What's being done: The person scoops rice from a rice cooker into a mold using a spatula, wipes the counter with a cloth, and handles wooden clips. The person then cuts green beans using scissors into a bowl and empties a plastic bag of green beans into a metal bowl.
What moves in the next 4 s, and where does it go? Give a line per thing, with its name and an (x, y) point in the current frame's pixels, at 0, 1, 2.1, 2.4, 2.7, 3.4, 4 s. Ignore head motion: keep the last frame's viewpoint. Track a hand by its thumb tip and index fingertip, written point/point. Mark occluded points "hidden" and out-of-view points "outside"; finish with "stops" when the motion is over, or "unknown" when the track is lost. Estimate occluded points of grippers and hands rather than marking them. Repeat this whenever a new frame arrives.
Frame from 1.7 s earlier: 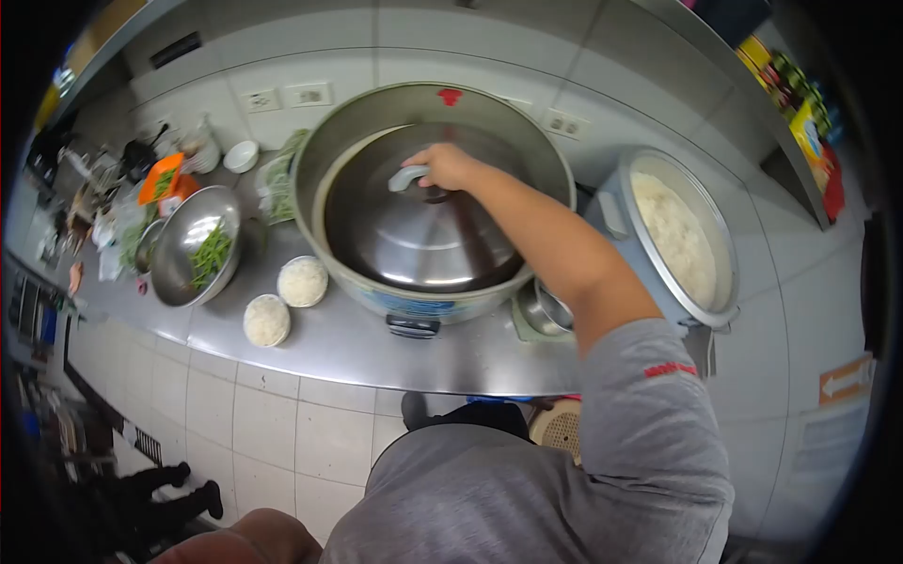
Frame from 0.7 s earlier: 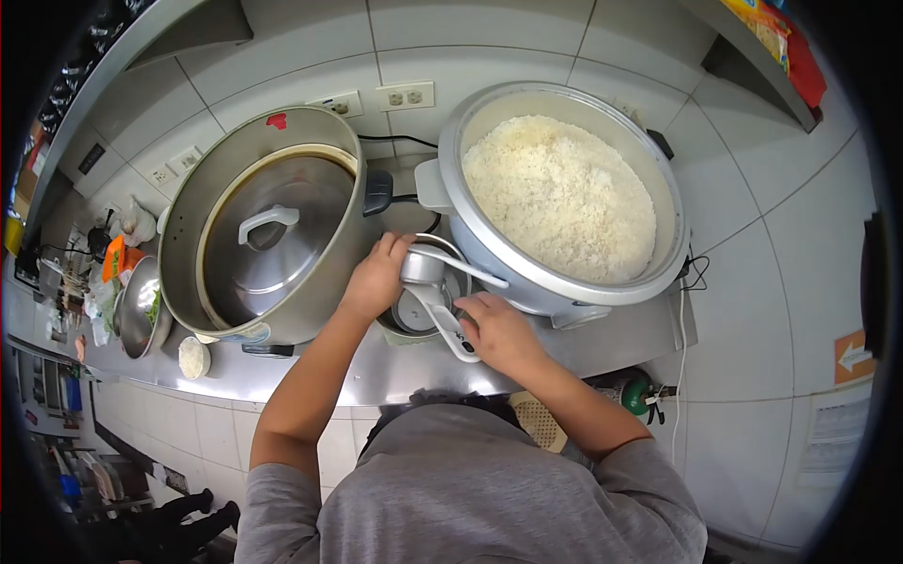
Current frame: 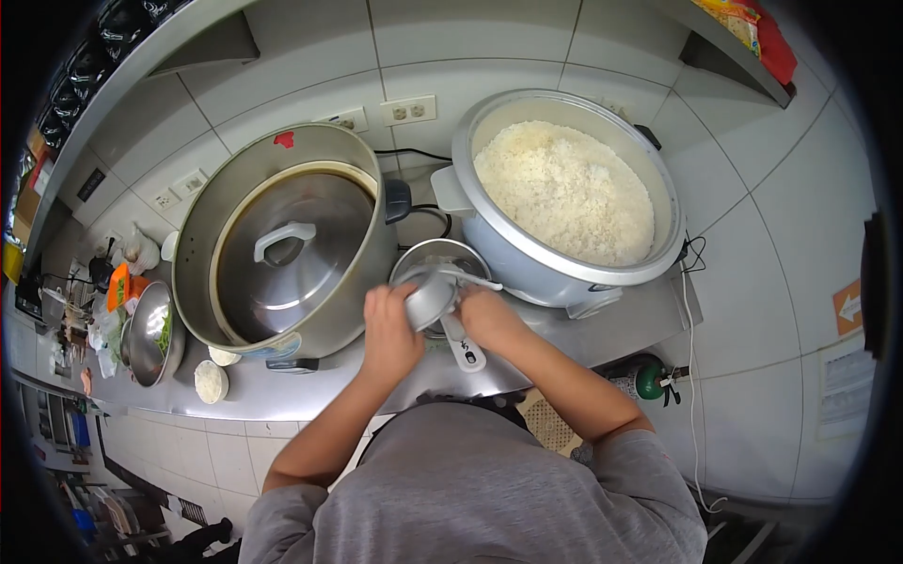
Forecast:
round metal rice mold: (429, 302) (385, 321) (428, 280) (435, 271) (421, 279) (410, 291) (418, 284)
white rice spatula: (473, 279) (441, 239) (466, 247) stops
left hand: (406, 317)/(409, 281) (386, 340)/(349, 304) (447, 302)/(401, 252) (449, 305)/(414, 246) (448, 307)/(402, 254) (440, 317)/(388, 269) (427, 301)/(403, 268)
right hand: (460, 314)/(458, 300) (445, 270)/(438, 261) (451, 268)/(447, 250) (472, 262)/(458, 254) (455, 282)/(463, 252) (465, 287)/(453, 273) (507, 293)/(496, 269)

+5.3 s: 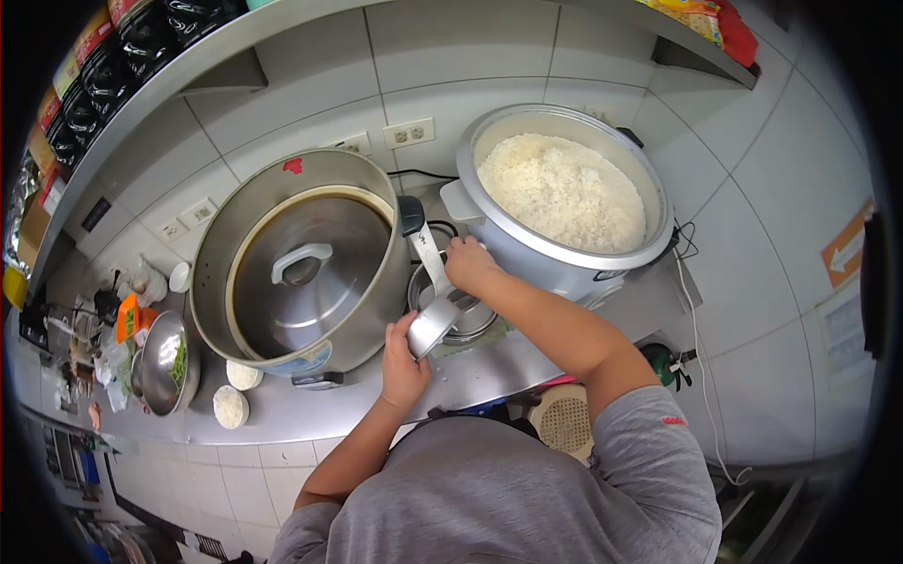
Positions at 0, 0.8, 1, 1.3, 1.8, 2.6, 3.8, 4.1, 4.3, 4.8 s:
round metal rice mold: (432, 329) (444, 292) (464, 219) (521, 161) (510, 138) (514, 133) (533, 166) (531, 166) (539, 159) (554, 170)
white rice spatula: (454, 262) (606, 140) (593, 137) (597, 146) (589, 133) (581, 199) (556, 146) (574, 163) (606, 141) (583, 127)
left hand: (413, 347)/(408, 308) (420, 312)/(422, 272) (444, 226)/(432, 198) (503, 163)/(490, 144) (501, 138)/(483, 137) (490, 126)/(493, 132) (510, 140)/(525, 155) (511, 142)/(522, 155) (513, 140)/(525, 153) (533, 151)/(545, 162)
right hand: (461, 267)/(461, 261) (621, 138)/(624, 142) (603, 136)/(604, 138) (596, 152)/(596, 154) (575, 144)/(577, 145) (580, 220)/(581, 222) (589, 186)/(568, 155) (612, 211)/(592, 177) (619, 185)/(603, 161) (604, 148)/(591, 142)

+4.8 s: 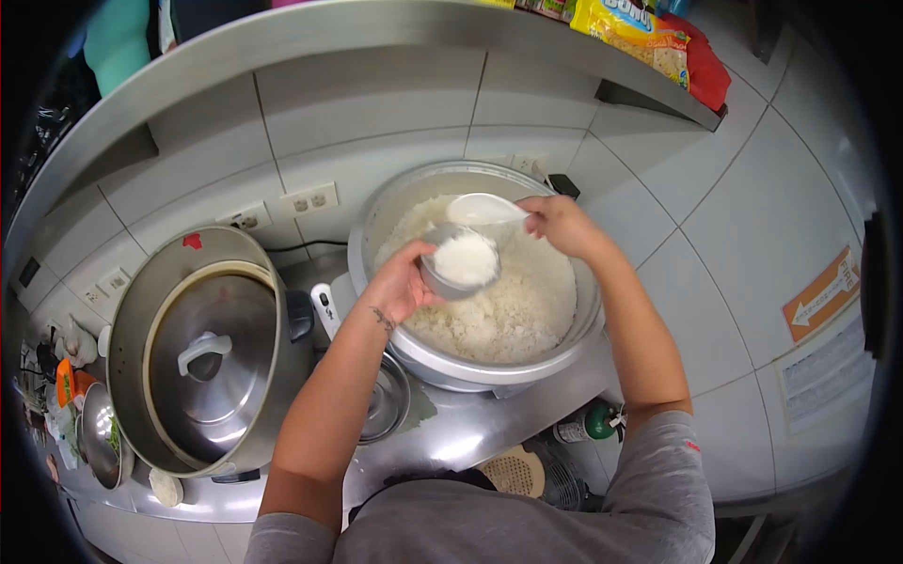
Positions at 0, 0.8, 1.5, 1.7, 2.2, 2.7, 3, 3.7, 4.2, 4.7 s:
round metal rice mold: (460, 262) (411, 224) (406, 216) (421, 232) (443, 276) (459, 279) (461, 274) (440, 258) (449, 270) (448, 272)
white rice spatula: (497, 211) (516, 354) (519, 338) (538, 274) (458, 270) (477, 266) (496, 265) (495, 264) (463, 259) (456, 271)
left hand: (433, 243)/(451, 250) (392, 236)/(407, 217) (356, 214)/(405, 198) (379, 210)/(422, 202) (413, 241)/(446, 247) (416, 242)/(467, 253) (417, 242)/(469, 250) (394, 254)/(436, 231) (408, 254)/(447, 242) (407, 256)/(450, 246)
right hand: (527, 228)/(511, 219) (527, 347)/(541, 350) (523, 332)/(529, 339) (557, 266)/(564, 279) (499, 315)/(493, 279) (522, 301)/(510, 269) (521, 293)/(514, 263) (523, 287)/(508, 273) (516, 302)/(503, 267) (496, 311)/(478, 281)

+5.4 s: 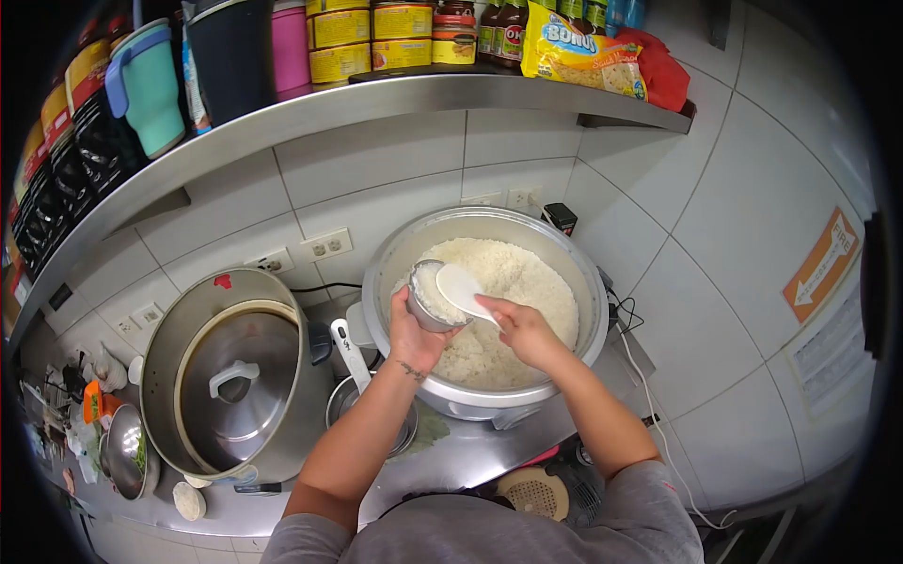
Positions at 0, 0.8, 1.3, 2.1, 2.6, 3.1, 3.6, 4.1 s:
steel rice cooker lid: (240, 389) (240, 389) (240, 389) (167, 377) (429, 277) (476, 277) hidden hidden
round metal rice mold: (439, 296) (363, 298) (172, 525) outside (229, 546) outside outside hidden
white rice spatula: (470, 296) (536, 280) (353, 409) (374, 402) stops
left hand: (404, 281)/(438, 271) (320, 304)/(353, 275) (149, 538)/(155, 505) outside/(184, 554) (203, 548)/(215, 525) outside/(276, 541) unknown
right hand: (503, 313)/(487, 293) (541, 338)/(545, 300) (337, 411)/(332, 403) (156, 324)/(145, 315) (458, 217)/(443, 192) (492, 221)/(485, 205) (251, 559)/(229, 543) outside

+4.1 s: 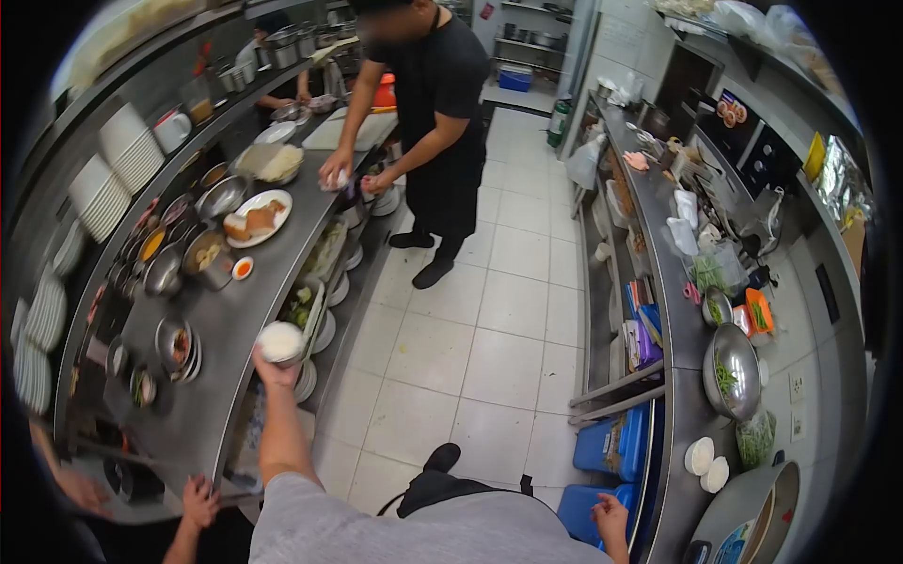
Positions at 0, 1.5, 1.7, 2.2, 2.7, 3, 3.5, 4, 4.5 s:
right hand: (599, 503)/(601, 494) outside outside outside outside outside outside outside unknown

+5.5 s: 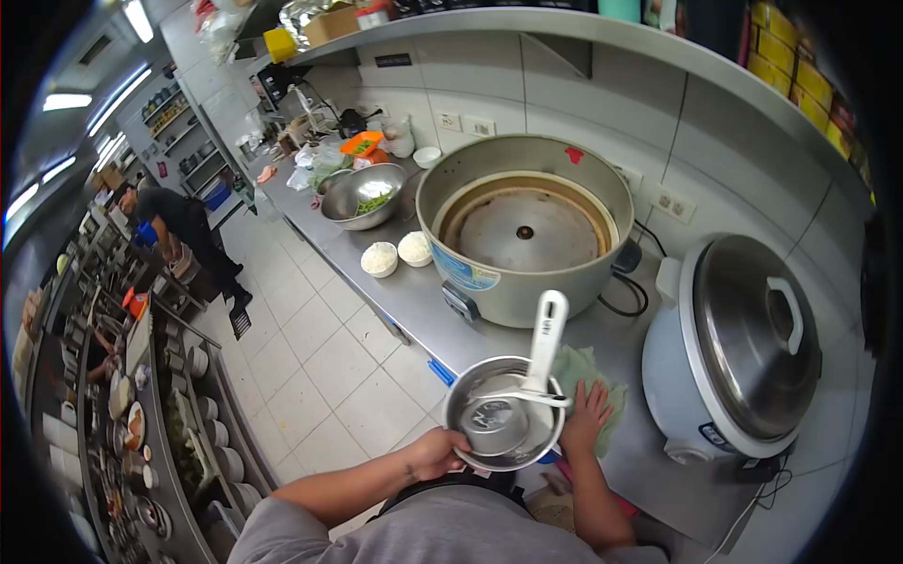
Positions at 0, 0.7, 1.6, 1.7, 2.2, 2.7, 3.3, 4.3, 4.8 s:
round metal rice mold: (495, 424) (563, 385) hidden hidden hidden hidden hidden hidden hidden
white rice spatula: (529, 396) (580, 369) hidden hidden hidden hidden hidden hidden hidden
white rice spatula with black logo: (543, 344) (612, 332) hidden hidden hidden hidden hidden hidden hidden
small steel pot: (504, 413) (571, 376) hidden hidden hidden hidden hidden hidden hidden
green cloth: (590, 395) (552, 422) hidden hidden hidden hidden hidden hidden hidden
left hand: (469, 441)/(478, 443) (513, 382)/(515, 374) (267, 407)/(268, 402) (242, 382)/(242, 377) (276, 412)/(281, 419) (235, 361)/(236, 367) (232, 297)/(235, 299) (239, 178)/(244, 180) (248, 180)/(255, 175)
right hand: (564, 405)/(588, 381) (614, 435)/(621, 421) (300, 349)/(296, 343) (306, 331)/(301, 324) (255, 259)/(256, 260) (253, 260)/(254, 260) (255, 210)/(256, 210) (261, 177)/(263, 175) (253, 159)/(257, 153)

